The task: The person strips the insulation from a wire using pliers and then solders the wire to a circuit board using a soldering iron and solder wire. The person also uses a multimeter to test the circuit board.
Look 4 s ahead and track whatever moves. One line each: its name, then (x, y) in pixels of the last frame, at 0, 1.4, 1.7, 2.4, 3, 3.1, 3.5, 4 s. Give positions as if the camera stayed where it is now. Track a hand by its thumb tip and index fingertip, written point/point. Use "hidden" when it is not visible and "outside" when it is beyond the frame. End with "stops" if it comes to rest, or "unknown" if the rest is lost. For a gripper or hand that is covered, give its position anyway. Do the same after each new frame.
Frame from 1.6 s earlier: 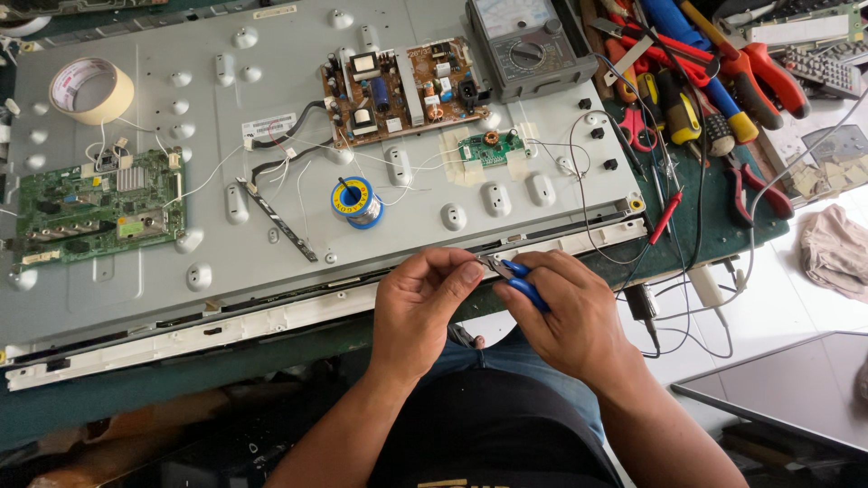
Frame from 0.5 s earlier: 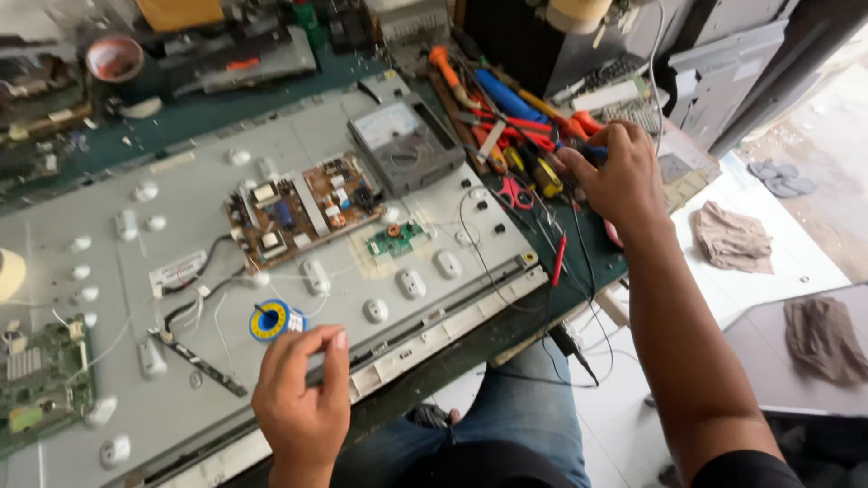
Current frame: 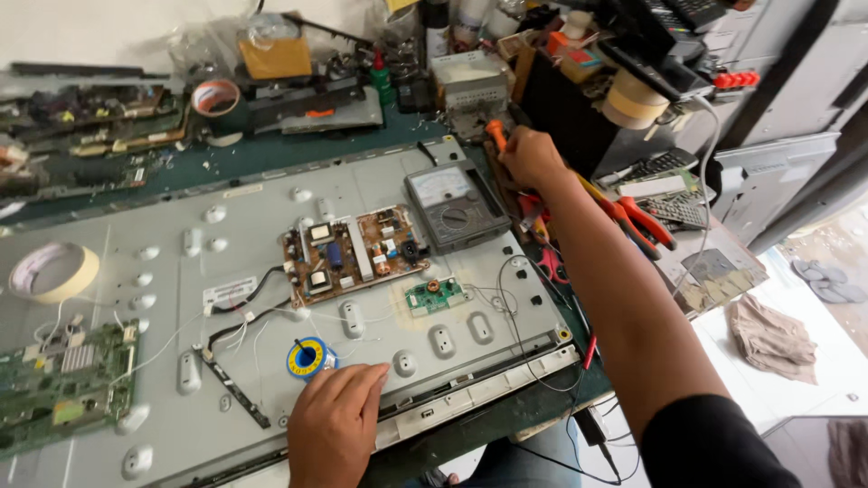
orange-handled soldering iron: (499, 138) outside outside outside (530, 345) (552, 320) (540, 252) (513, 248)
blue and yellow solder spool: (309, 358) (309, 358) (309, 353) (308, 430) (425, 374) (403, 334) (397, 275) (406, 277)
left hand: (385, 377)/(382, 365) (324, 361)/(301, 325) (322, 356)/(298, 324) (361, 412)/(350, 399) (458, 372)/(455, 355) (440, 333)/(432, 318) (405, 268)/(406, 256) (408, 273)/(409, 256)
right hand: (501, 157)/(508, 153) outside outside outside (522, 390)/(531, 379) (556, 368)/(542, 350) (564, 259)/(567, 257) (538, 266)/(539, 260)

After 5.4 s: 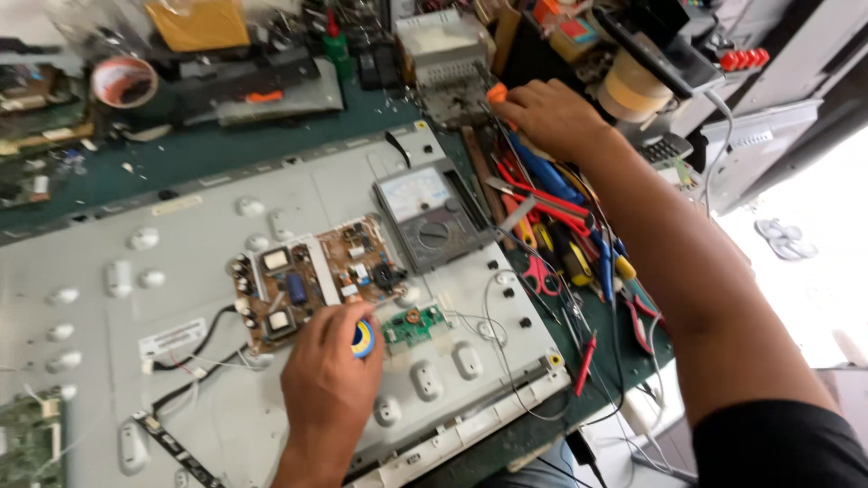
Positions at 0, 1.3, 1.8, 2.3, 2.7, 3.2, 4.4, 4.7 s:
orange-handled soldering iron: (505, 98) (446, 153) stops
blue and yellow solder spool: (362, 338) (345, 341) (365, 347) (367, 353) (378, 359) (372, 356) (372, 352) (364, 348)
flat metal cutter blade: (517, 214) (543, 198) (408, 283) (399, 283) (392, 282) (390, 289) stops
left hand: (369, 319)/(369, 308) (346, 325)/(344, 316) (370, 346)/(367, 330) (371, 351)/(368, 332) (378, 364)/(375, 345) (376, 360)/(372, 340) (376, 358)/(364, 317) (365, 357)/(334, 297)
right hand: (535, 125)/(494, 105) (555, 180)/(536, 166) (428, 285)/(422, 277) (417, 256)/(414, 248) (409, 281)/(406, 281) (410, 279)/(405, 284) stops

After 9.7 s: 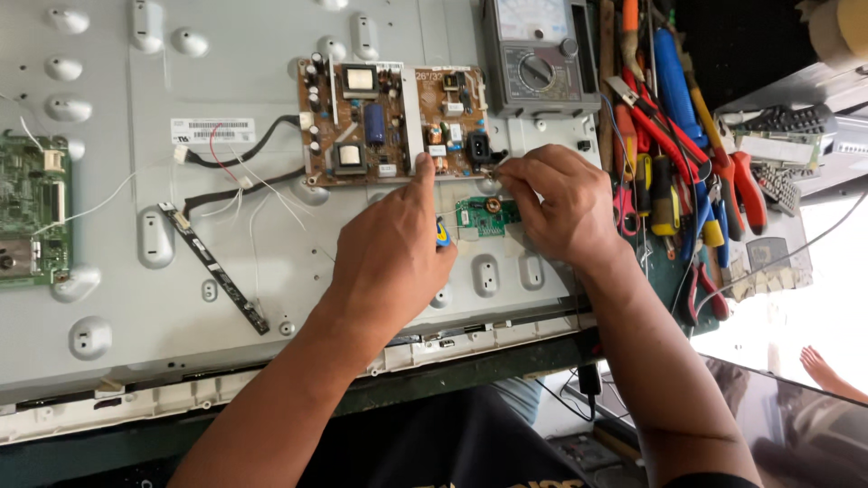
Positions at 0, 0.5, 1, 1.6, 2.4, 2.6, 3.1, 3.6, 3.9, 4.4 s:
orange-handled soldering iron: (631, 19) (631, 19) (631, 19) (631, 19) (631, 19) (631, 19) outside (692, 118) (719, 250) (614, 223)
blue and yellow solder spool: (442, 233) (442, 232) (443, 231) (442, 231) (438, 208) (421, 206) (430, 206) (454, 202) stops
flat metal cutter blade: (492, 172) (492, 170) (492, 168) (492, 171) (550, 157) (552, 182) stops
left hand: (438, 242)/(417, 159) (439, 243)/(418, 159) (441, 242)/(419, 157) (442, 243)/(417, 159) (463, 217)/(463, 146) (448, 201)/(447, 152) (461, 209)/(450, 170) (467, 218)/(467, 172) (464, 214)/(462, 177) (457, 220)/(459, 167)
right hand: (504, 168)/(501, 171) (506, 169)/(503, 170) (507, 168)/(503, 172) (506, 169)/(502, 174) (570, 166)/(567, 143) (643, 46)/(645, 31) outside outside (736, 249)/(729, 242) (612, 223)/(611, 206)

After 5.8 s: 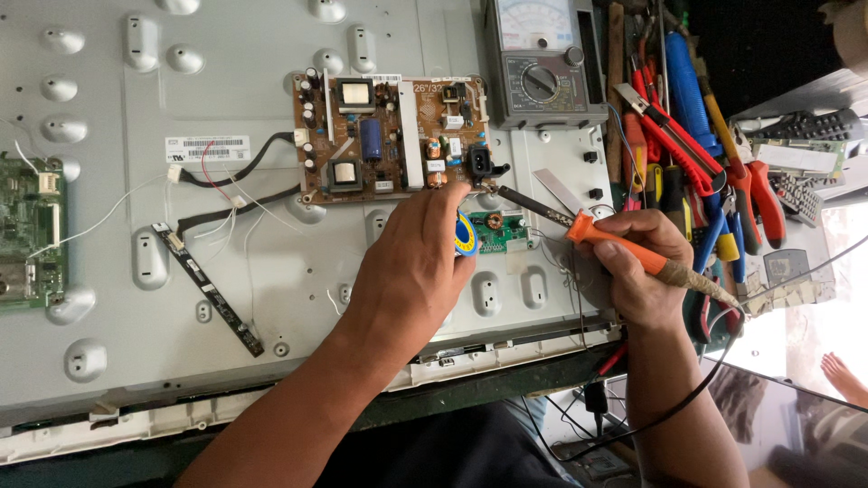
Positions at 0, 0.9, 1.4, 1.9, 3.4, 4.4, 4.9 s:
orange-handled soldering iron: (610, 241) (608, 241) (608, 241) (607, 241) (608, 241) (616, 241) (759, 310)
blue and yellow solder spool: (464, 236) (466, 235) (466, 234) (469, 233) (471, 229) (468, 232) (354, 239)
left hand: (466, 244)/(465, 182) (469, 246)/(467, 182) (471, 247)/(467, 181) (473, 247)/(468, 180) (481, 244)/(471, 178) (480, 244)/(472, 178) (402, 290)/(341, 198)
right hand: (599, 241)/(605, 222) (595, 243)/(602, 223) (595, 246)/(605, 224) (593, 245)/(602, 225) (598, 238)/(604, 222) (615, 240)/(615, 223) (789, 321)/(775, 297)

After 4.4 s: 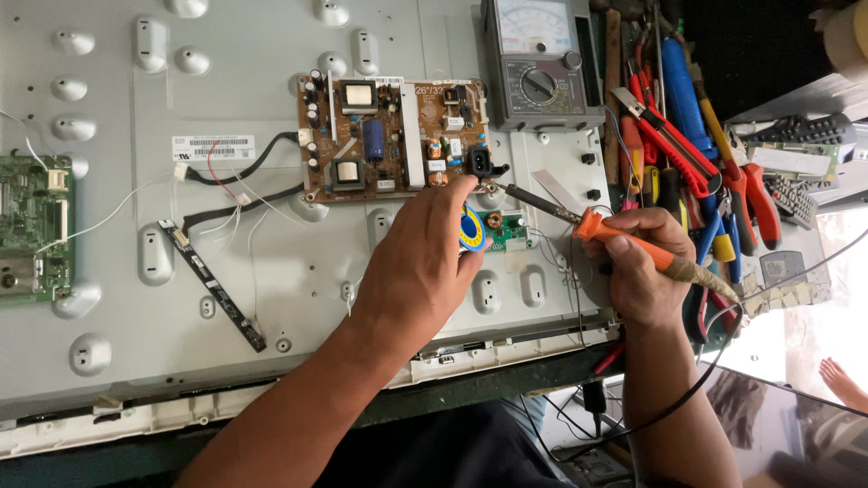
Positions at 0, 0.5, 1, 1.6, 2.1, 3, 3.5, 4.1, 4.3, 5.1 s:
orange-handled soldering iron: (614, 237) (746, 293) (744, 348) (742, 381) (733, 425) (560, 424) (548, 413) (532, 407) stops
blue and yellow solder spool: (469, 229) (359, 232) (328, 279) (377, 282) stops
left hand: (481, 240)/(474, 174) (407, 278)/(349, 187) (346, 331)/(352, 259) (421, 336)/(418, 305) (423, 291)/(409, 316) (375, 410)/(373, 410) (394, 379)/(391, 373) (397, 376)/(388, 374) stops
right hand: (614, 237)/(614, 221) (784, 318)/(771, 294) (792, 393)/(778, 362) (783, 429)/(775, 392) (774, 463)/(760, 437) (568, 442)/(575, 419) (554, 427)/(556, 408) (531, 420)/(539, 403) stops

